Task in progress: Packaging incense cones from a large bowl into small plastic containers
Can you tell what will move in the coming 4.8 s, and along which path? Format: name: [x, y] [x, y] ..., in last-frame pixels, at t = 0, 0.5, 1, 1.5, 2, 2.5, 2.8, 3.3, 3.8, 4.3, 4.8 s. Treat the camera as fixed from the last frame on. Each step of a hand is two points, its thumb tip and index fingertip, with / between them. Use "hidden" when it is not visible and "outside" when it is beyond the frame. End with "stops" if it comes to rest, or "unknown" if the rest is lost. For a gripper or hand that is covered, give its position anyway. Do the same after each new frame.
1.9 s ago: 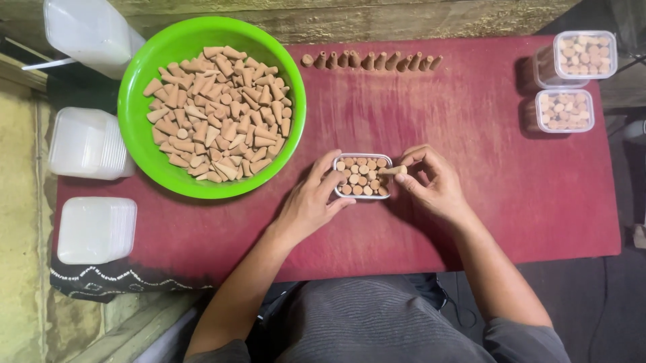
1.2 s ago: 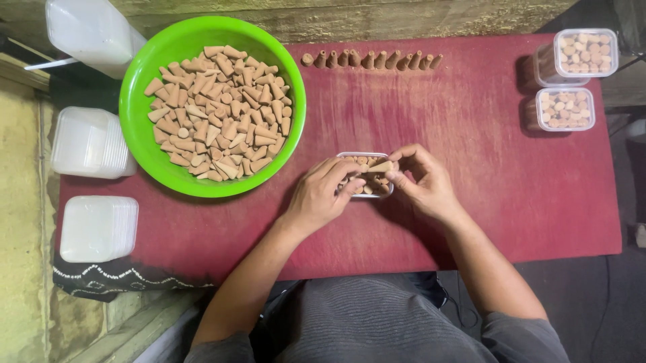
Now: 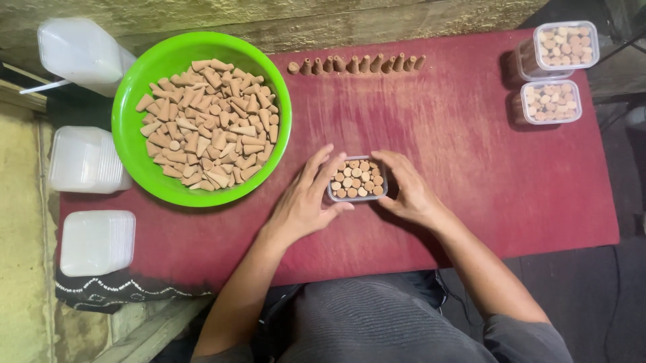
small clear plastic container of incense cones: [357, 178] [358, 199] [367, 219] [360, 218] [360, 217] [362, 214] [356, 195] [359, 189] [361, 203] [358, 202] [353, 186]
left hand: [349, 206]/[343, 154] [347, 196]/[351, 153] [349, 232]/[348, 210] [339, 242]/[345, 231] [336, 244]/[350, 238] [336, 235]/[350, 236] [352, 225]/[345, 175] [350, 212]/[345, 169] [353, 222]/[349, 200] [356, 219]/[349, 190] [343, 221]/[356, 187]
right hand: [376, 195]/[375, 154] [378, 202]/[363, 193] [376, 244]/[371, 216] [376, 230]/[367, 219] [386, 221]/[377, 223] [394, 213]/[390, 223] [369, 218]/[369, 166] [371, 211]/[373, 170] [372, 214]/[377, 179] [373, 212]/[375, 177] [385, 192]/[373, 177]

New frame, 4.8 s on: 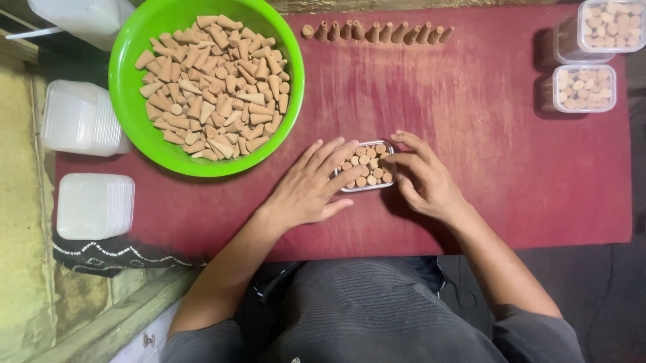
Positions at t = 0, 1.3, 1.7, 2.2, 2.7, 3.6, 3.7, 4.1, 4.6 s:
small clear plastic container of incense cones: [364, 166] [364, 168] [373, 194] [380, 199] [367, 166] [363, 161] stops
left hand: [350, 202]/[367, 167] [347, 199]/[345, 147] [347, 212]/[358, 172] [353, 218]/[357, 207] [348, 184]/[346, 171] [344, 177]/[349, 166] [344, 177]/[349, 167] [343, 176]/[351, 164] [346, 177]/[345, 163]
right hand: [398, 174]/[386, 159] [373, 200]/[379, 149] [400, 191]/[379, 207] [401, 208]/[381, 212] [385, 188]/[365, 167] [362, 181]/[357, 151] [361, 180]/[357, 152] [367, 184]/[351, 155] [358, 188]/[353, 157]

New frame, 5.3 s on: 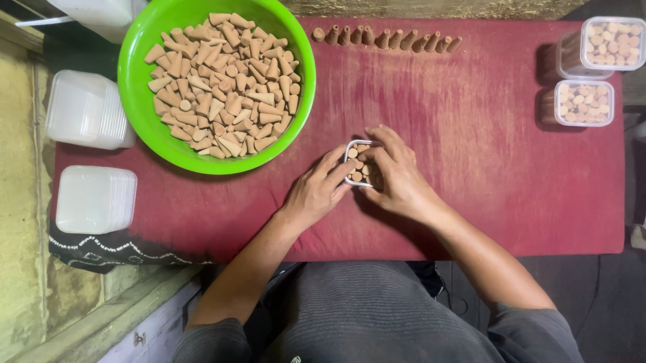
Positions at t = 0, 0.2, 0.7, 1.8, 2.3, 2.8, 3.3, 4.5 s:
small clear plastic container of incense cones: [370, 164] [373, 165] [375, 167] [345, 171] [348, 173] stops
tan incense cone: hidden hidden hidden [338, 136] [333, 163] hidden hidden hidden
left hand: [353, 180]/[357, 164] [350, 181]/[356, 167] [350, 182]/[356, 169] [324, 191]/[326, 176] [328, 189]/[332, 176] stops
right hand: [365, 191]/[363, 160] [371, 188]/[370, 147] [376, 153]/[374, 126] [344, 143]/[340, 134] [336, 170]/[338, 165] [341, 172]/[340, 174] [333, 176]/[334, 170] [346, 170]/[342, 166]

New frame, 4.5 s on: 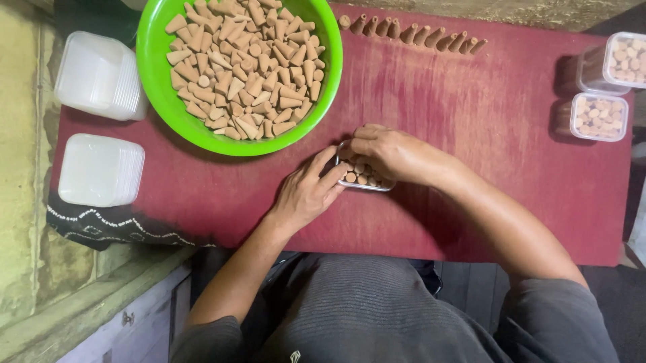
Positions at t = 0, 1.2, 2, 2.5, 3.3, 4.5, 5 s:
small clear plastic container of incense cones: [364, 167] [367, 167] [363, 166] [369, 168] [371, 153] [420, 199] [401, 168]
left hand: [342, 182]/[347, 167] [346, 163]/[346, 155] [340, 165]/[345, 147] [342, 158]/[349, 148] [356, 169]/[364, 151] [399, 232]/[406, 174] [393, 162]/[390, 141]
right hand: [362, 163]/[359, 158] [350, 159]/[353, 142] [359, 160]/[360, 154] [360, 151]/[371, 146] [379, 180]/[382, 145] [427, 232]/[442, 179] [418, 169]/[411, 144]

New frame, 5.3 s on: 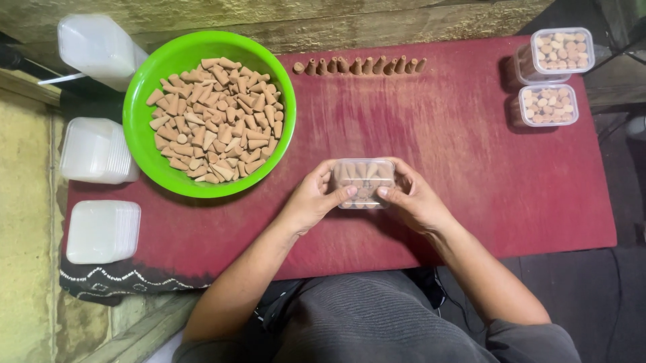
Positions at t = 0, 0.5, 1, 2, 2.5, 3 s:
small clear plastic container of incense cones: [364, 184] [372, 173] [377, 180] [367, 194] stops
left hand: [357, 189]/[350, 162] [352, 190]/[364, 175] [339, 199]/[347, 151] [359, 194]/[354, 166] [347, 191]/[347, 161] [349, 204]/[345, 156]
right hand: [375, 188]/[375, 159] [386, 189]/[386, 168] [388, 186]/[385, 149] [385, 177]/[375, 164] [368, 186]/[371, 161] [358, 200]/[370, 163]

